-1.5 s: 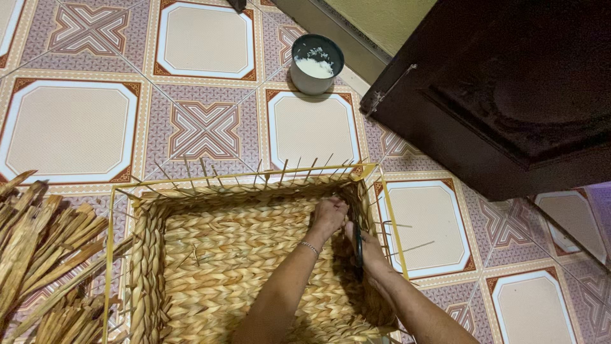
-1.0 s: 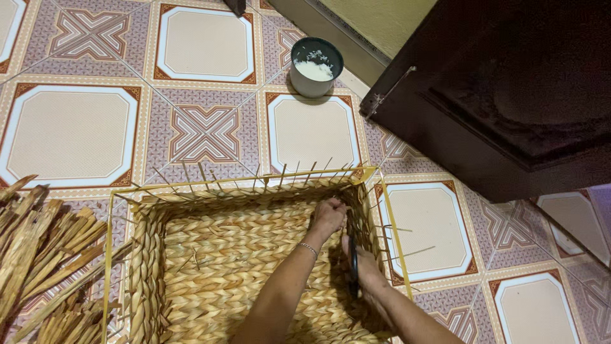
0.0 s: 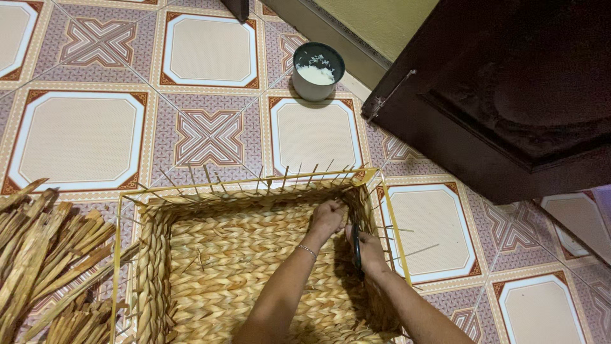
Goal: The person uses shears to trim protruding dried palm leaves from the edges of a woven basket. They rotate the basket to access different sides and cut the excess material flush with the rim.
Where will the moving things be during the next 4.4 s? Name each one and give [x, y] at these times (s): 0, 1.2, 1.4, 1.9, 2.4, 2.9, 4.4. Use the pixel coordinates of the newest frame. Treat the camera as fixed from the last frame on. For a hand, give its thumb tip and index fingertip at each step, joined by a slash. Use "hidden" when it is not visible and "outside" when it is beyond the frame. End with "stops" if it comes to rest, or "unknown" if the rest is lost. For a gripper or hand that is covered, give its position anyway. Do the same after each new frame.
black-handled shears: [357, 245] [356, 227] [356, 233] [371, 238] [368, 228] [368, 232] [428, 260]
left hand: [344, 209]/[342, 211] [342, 195]/[344, 193] [333, 213]/[333, 204] [349, 179]/[349, 186] [352, 190]/[352, 194] [347, 188]/[345, 190] [270, 289]/[263, 284]
right hand: [347, 227]/[349, 238] [347, 209]/[340, 223] [345, 217]/[351, 222] [379, 221]/[359, 230] [377, 210]/[353, 213] [381, 216]/[353, 216] [415, 263]/[417, 228]

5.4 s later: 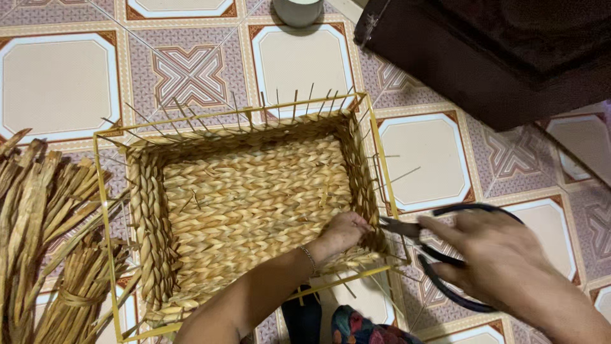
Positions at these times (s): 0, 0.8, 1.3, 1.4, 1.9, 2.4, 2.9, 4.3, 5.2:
woven rectangular basket with yellow frame: [253, 210] [253, 210] [253, 210] [253, 210] [253, 210] [253, 210] [253, 210] [259, 195] outside
black-handled shears: [441, 244] [418, 241] [412, 244] [411, 247] [424, 253] [404, 253] [414, 267] [417, 223] outside
left hand: [368, 233]/[368, 232] [366, 229]/[362, 234] [358, 227]/[354, 231] [353, 230]/[355, 222] [367, 223]/[365, 225] [362, 223]/[360, 227] [336, 246]/[339, 239] [99, 227]/[126, 230] outside
right hand: [453, 270]/[439, 228] [420, 259]/[399, 224] [427, 243]/[396, 224] [423, 257]/[404, 228] [417, 257]/[405, 251] [397, 231]/[396, 258] [408, 260]/[410, 276] [409, 208]/[405, 204] outside

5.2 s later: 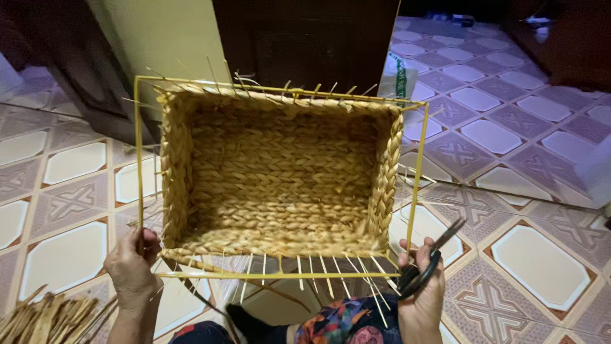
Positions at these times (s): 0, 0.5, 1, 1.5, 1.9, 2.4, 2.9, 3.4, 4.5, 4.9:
woven rectangular basket with yellow frame: [280, 174] [315, 198] [307, 248] [296, 262] [301, 258] [296, 260] [297, 265] [299, 264] [302, 266] [308, 264]
black-handled shears: [428, 262] [469, 297] outside [477, 336] outside [510, 322] [379, 293] [372, 293] [373, 302] [382, 333]
left hand: [132, 230]/[147, 236] [168, 247]/[181, 252] [170, 316]/[179, 318] [182, 328]/[170, 311] [336, 266]/[334, 270] [331, 283]/[338, 274] [326, 281]/[330, 275] [318, 275]/[324, 273] [324, 265]/[325, 260] [317, 323]/[316, 315]
right hand: [428, 250]/[427, 242] [469, 285]/[467, 274] [505, 334]/[495, 318] [458, 331]/[482, 318] [450, 337]/[481, 327] [462, 327]/[478, 289] [373, 307]/[376, 278] [366, 311]/[367, 275] [374, 314]/[378, 289] outside/[379, 316]

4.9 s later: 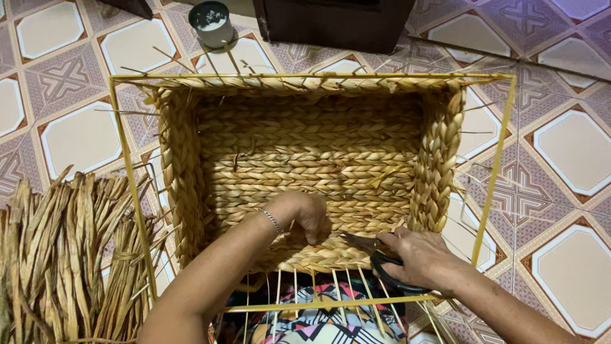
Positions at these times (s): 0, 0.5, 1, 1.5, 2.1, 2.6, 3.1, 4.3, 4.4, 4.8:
woven rectangular basket with yellow frame: [305, 177] [290, 182] [294, 180] [295, 182] [298, 183] [298, 184] [294, 184] [291, 178] [291, 177] [290, 165]
black-handled shears: [384, 255] [445, 245] [448, 260] [419, 256] [420, 261] [419, 264] [416, 261] [442, 250] [440, 253] [453, 245]
left hand: [314, 242]/[314, 232] [377, 235]/[379, 234] [388, 234]/[389, 237] [380, 233]/[388, 227] [380, 234]/[389, 229] [380, 236]/[389, 229] [381, 237]/[389, 232] [385, 239]/[386, 238] [404, 213]/[400, 215] [425, 190]/[422, 194]
right hand: [388, 271]/[381, 237] [444, 261]/[448, 202] [469, 268]/[444, 232] [426, 262]/[425, 246] [431, 275]/[431, 253] [417, 272]/[425, 260] [407, 274]/[426, 268] [459, 233]/[425, 227] [458, 239]/[423, 230] [481, 235]/[435, 219]

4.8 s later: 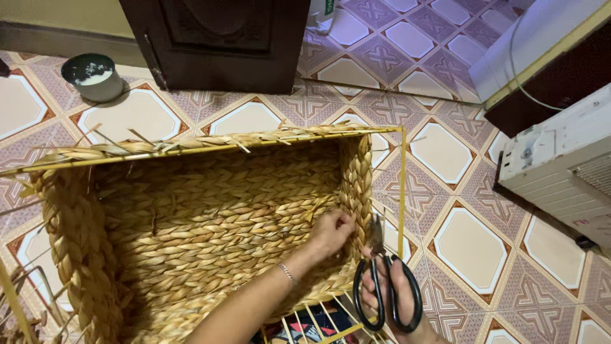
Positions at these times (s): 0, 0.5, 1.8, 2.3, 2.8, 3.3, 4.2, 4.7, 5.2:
woven rectangular basket with yellow frame: [220, 229] [219, 234] [216, 242] [217, 241] [216, 241] [227, 240] [230, 239] [229, 235] [223, 236]
black-handled shears: [382, 275] [362, 263] [424, 268] [413, 276] [379, 229] [360, 212] [361, 222] [347, 198] [342, 200]
left hand: [350, 227]/[349, 230] [345, 218]/[342, 222] [347, 259]/[342, 267] [319, 226]/[331, 207] [329, 216]/[326, 216] [328, 213]/[329, 219] [307, 196]/[305, 200] [298, 184]/[297, 186] [296, 180]/[295, 184]
right hand: [399, 262]/[363, 254] [368, 238]/[345, 253] [415, 284]/[411, 235] [413, 291]/[401, 248] [385, 241]/[375, 218] [362, 235]/[373, 221] [360, 228]/[361, 218] [350, 209]/[340, 179] [348, 206]/[336, 178]

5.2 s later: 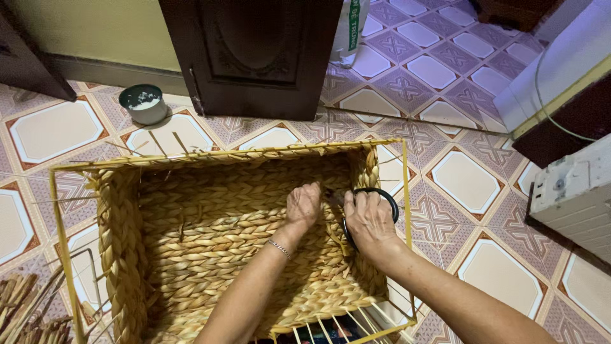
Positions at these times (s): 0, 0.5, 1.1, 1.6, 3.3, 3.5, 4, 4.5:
woven rectangular basket with yellow frame: [246, 239] [245, 237] [244, 237] [249, 238] [257, 228] [247, 232] [234, 232] [241, 232]
black-handled shears: [359, 208] [354, 207] [354, 204] [362, 221] [372, 211] [302, 285] [289, 304] [291, 294]
left hand: [316, 189]/[315, 193] [318, 193]/[316, 193] [316, 189]/[309, 192] [319, 167]/[320, 171] [111, 316]/[106, 293] [107, 320]/[101, 298] [97, 336]/[102, 298] [91, 339]/[104, 299]
right hand: [364, 215]/[353, 187] [359, 212]/[346, 189] [359, 212]/[346, 185] [361, 232]/[358, 196] [368, 242]/[364, 210] [308, 306]/[298, 270] [277, 323]/[286, 292] [273, 299]/[278, 287]

